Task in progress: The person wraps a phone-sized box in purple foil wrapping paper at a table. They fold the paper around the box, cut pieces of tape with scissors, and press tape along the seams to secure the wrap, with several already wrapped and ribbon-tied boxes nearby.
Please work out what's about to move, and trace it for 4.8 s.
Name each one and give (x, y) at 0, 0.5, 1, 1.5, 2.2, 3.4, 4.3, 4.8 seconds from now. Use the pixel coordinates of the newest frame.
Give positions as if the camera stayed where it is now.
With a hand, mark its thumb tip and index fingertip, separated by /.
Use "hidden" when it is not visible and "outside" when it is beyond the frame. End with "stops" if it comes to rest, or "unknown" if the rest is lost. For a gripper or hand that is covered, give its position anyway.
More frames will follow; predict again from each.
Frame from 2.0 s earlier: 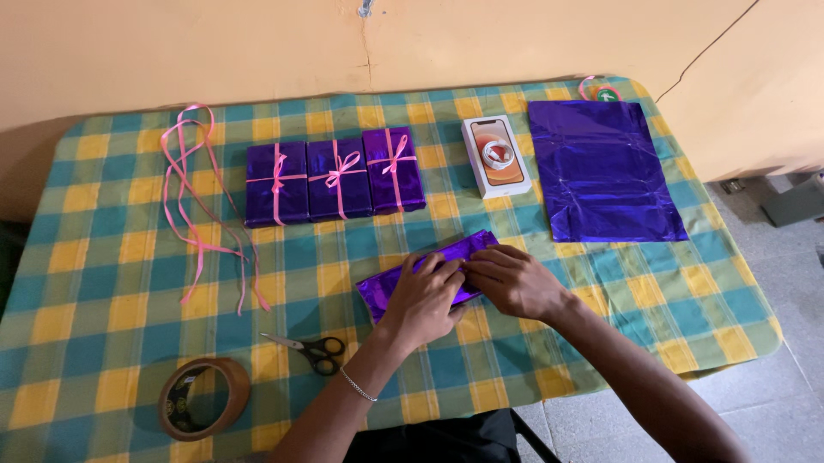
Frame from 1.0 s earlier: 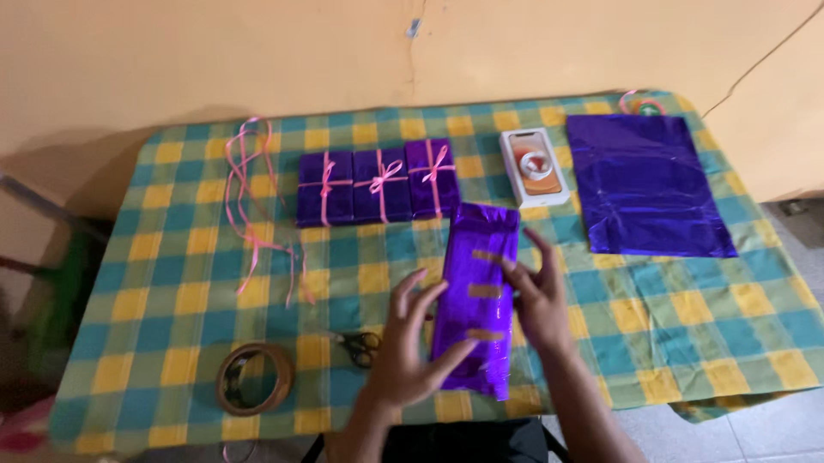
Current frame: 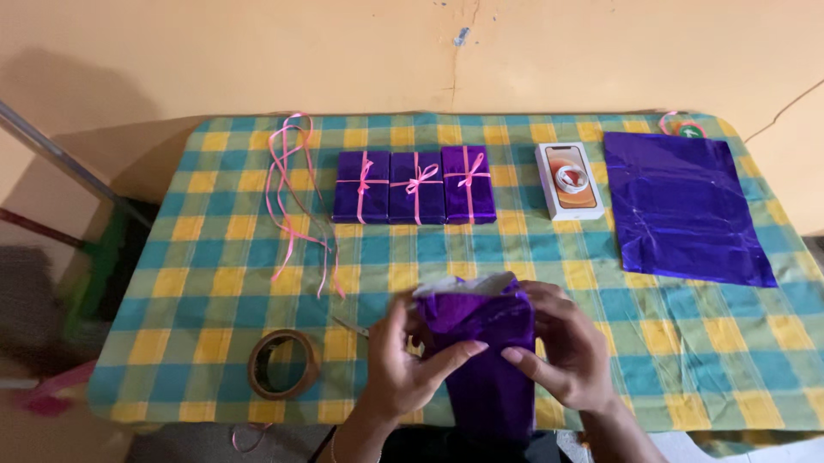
box partly wrapped in purple foil: (483, 354) (490, 370) (485, 381) (487, 380) (490, 375) (496, 362) (491, 369) (491, 372)
left hand: (475, 348)/(438, 292) (473, 367)/(458, 314) (472, 383)/(437, 319) (472, 379)/(465, 326) (482, 377)/(454, 326) (465, 356)/(461, 322) (475, 337)/(476, 328) (481, 340)/(460, 316)
right hand: (510, 357)/(523, 299) (513, 356)/(518, 323) (517, 348)/(514, 335) (503, 363)/(525, 324) (514, 356)/(542, 329) (515, 367)/(537, 338) (507, 371)/(523, 349) (506, 367)/(518, 352)

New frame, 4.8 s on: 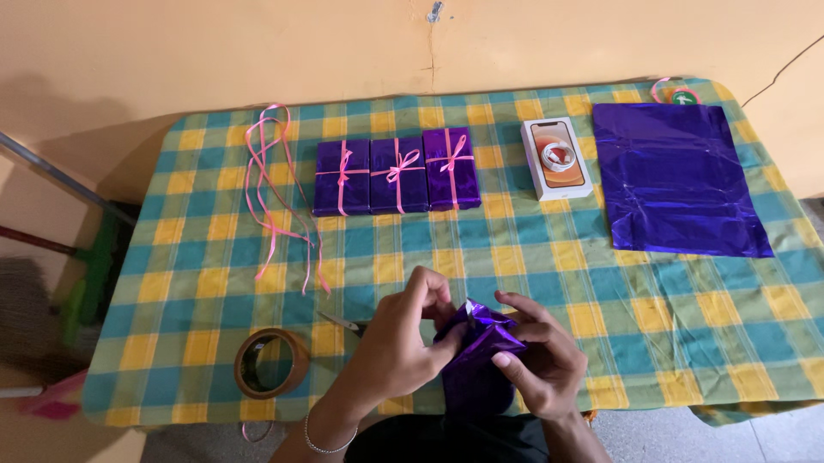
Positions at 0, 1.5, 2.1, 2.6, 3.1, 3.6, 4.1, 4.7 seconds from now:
box partly wrapped in purple foil: (479, 359) (443, 286) (464, 313) (472, 317) (477, 342) (490, 345) (486, 358) (485, 356)
left hand: (467, 328)/(444, 305) (407, 261)/(393, 238) (443, 296)/(432, 256) (455, 315)/(442, 273) (464, 359)/(446, 327) (476, 380)/(469, 358) (479, 378)/(455, 339) (475, 377)/(459, 354)
right hand: (495, 353)/(507, 337) (489, 368)/(492, 310) (486, 379)/(498, 348) (489, 391)/(507, 360) (531, 376)/(540, 317) (519, 368)/(519, 351) (522, 346)/(517, 329) (513, 345)/(512, 339)

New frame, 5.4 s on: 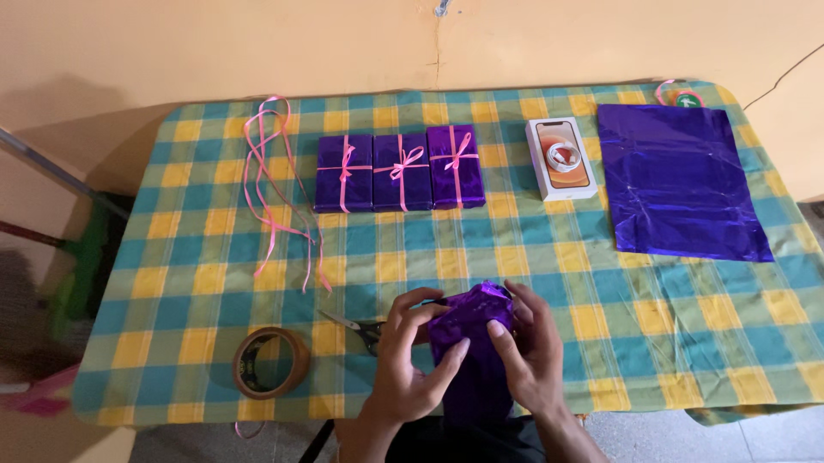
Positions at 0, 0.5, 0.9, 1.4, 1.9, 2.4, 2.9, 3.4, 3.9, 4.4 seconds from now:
box partly wrapped in purple foil: (475, 350) (472, 349) (468, 344) (466, 340) (444, 311) (453, 323) (459, 325) (472, 365) (472, 351) (467, 306)
left hand: (464, 344)/(447, 309) (448, 305)/(446, 311) (445, 312)/(439, 299) (470, 300)/(450, 282) (420, 250)/(406, 239) (442, 268)/(424, 245) (457, 296)/(431, 257) (481, 360)/(460, 311) (480, 372)/(444, 321) (463, 344)/(474, 327)
right hand: (495, 326)/(507, 288) (500, 315)/(498, 287) (501, 306)/(493, 293) (516, 291)/(497, 271) (480, 372)/(477, 331) (473, 376)/(488, 339) (484, 388)/(495, 348) (496, 342)/(496, 299) (498, 351)/(497, 291) (503, 359)/(498, 344)

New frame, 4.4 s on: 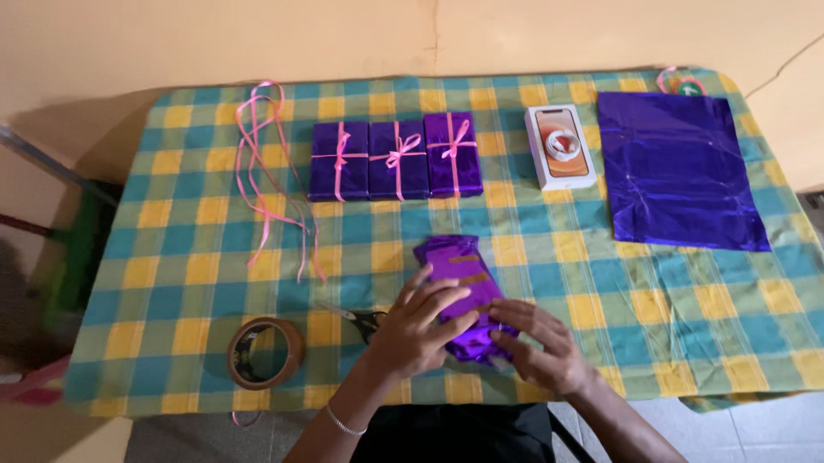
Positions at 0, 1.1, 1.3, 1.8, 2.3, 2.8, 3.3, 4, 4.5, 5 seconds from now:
box partly wrapped in purple foil: (463, 296) (457, 306) (459, 307) (461, 303) (460, 306) (458, 299) (455, 300) (434, 285) (441, 274) (441, 274)
brown tape roll: (265, 352) (265, 352) (265, 352) (265, 352) (265, 352) (265, 352) (265, 352) (265, 352) (256, 355) (336, 370)
left hand: (459, 334)/(471, 318) (455, 361)/(458, 354) (456, 356)/(458, 350) (461, 353)/(451, 352) (461, 357)/(464, 344) (464, 363)/(465, 354) (467, 354)/(462, 355) (459, 341)/(454, 330) (320, 342)/(310, 341) (379, 373)/(352, 384)
right hand: (499, 349)/(494, 334) (490, 370)/(474, 355) (494, 362)/(478, 349) (490, 354)/(485, 345) (484, 371)/(479, 341) (493, 358)/(482, 349) (487, 351)/(485, 344) (508, 327)/(494, 312) (518, 318)/(518, 284) (362, 342)/(350, 318)

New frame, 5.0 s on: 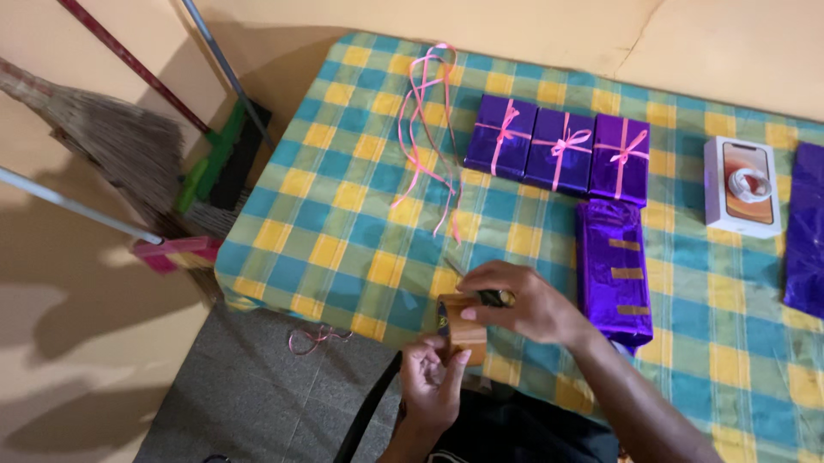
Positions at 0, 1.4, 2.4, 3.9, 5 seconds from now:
black-handled scissors: (487, 295) (487, 295) (541, 282) (520, 299) (521, 298)
left hand: (466, 351)/(439, 351) (482, 369)/(467, 300) (488, 356)/(464, 289) (491, 364)/(467, 289) (476, 364)/(475, 284)
right hand: (467, 315)/(460, 288) (469, 295)/(468, 291) (553, 304)/(540, 275) (543, 313)/(526, 300) (501, 297)/(485, 291)

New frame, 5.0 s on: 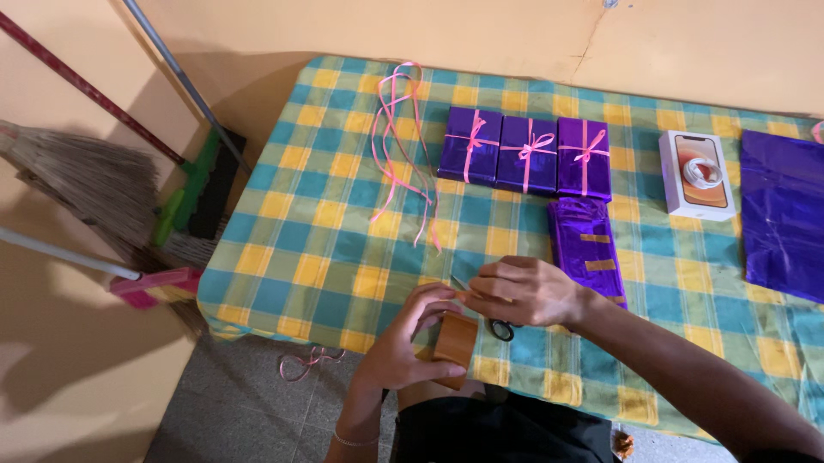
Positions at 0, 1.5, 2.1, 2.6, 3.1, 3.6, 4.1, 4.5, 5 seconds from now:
box partly wrapped in purple foil: (587, 253) (587, 253) (584, 292) (595, 323) (590, 313) (593, 321) (594, 324) (617, 309) (613, 334)
brown tape roll: (451, 349) (389, 289) stops
cut strip of brown tape: (463, 296) (588, 292) (595, 302) (620, 331) (639, 324) (651, 401) (638, 381) (731, 287) (665, 231)
left hand: (461, 371)/(453, 292) (495, 335)/(512, 305) (528, 322)/(543, 294) (530, 230)/(549, 222) (527, 220)/(566, 231) (530, 248)/(575, 260) (535, 250)/(585, 272) (525, 270)/(542, 301) (604, 306)/(599, 271)
right hand: (480, 302)/(463, 298) (616, 346)/(605, 297) (585, 354)/(620, 314) (607, 362)/(667, 343) (597, 347)/(680, 338) (639, 410)/(683, 402) (628, 394)/(674, 385) (656, 332)/(778, 303) (628, 301)/(697, 245)

